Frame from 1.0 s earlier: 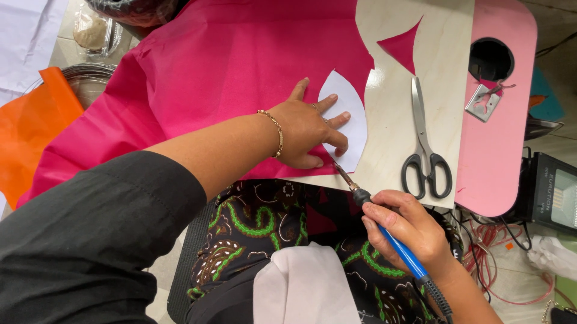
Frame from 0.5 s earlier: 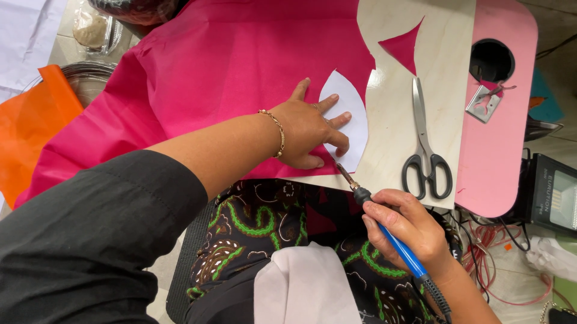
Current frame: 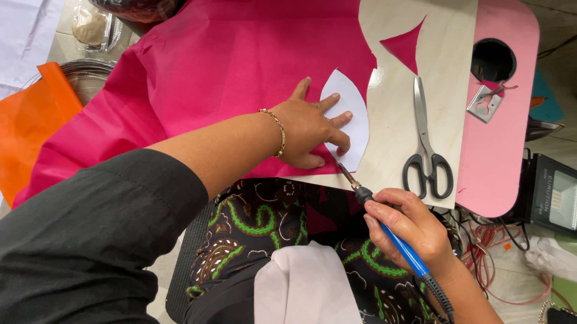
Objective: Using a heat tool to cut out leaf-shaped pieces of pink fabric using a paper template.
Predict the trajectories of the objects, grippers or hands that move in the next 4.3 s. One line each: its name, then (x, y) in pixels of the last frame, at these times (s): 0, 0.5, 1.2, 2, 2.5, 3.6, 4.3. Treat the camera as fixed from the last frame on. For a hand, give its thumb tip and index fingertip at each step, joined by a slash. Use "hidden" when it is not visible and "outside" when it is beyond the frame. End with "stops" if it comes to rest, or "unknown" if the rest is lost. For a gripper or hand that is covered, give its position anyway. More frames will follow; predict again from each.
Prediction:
blue-handled soldering iron: (389, 229) (390, 230) (394, 234) (399, 241) (401, 243) (475, 246) (493, 131)
left hand: (320, 163)/(337, 156) (319, 163)/(337, 156) (320, 163)/(337, 155) (319, 163)/(337, 156) (320, 163)/(336, 156) (318, 162)/(337, 154) (320, 161)/(351, 123)
right hand: (368, 215)/(369, 205) (371, 217)/(372, 208) (374, 222)/(375, 212) (378, 226)/(379, 216) (381, 229)/(381, 219) (457, 219)/(473, 211) (499, 130)/(490, 117)

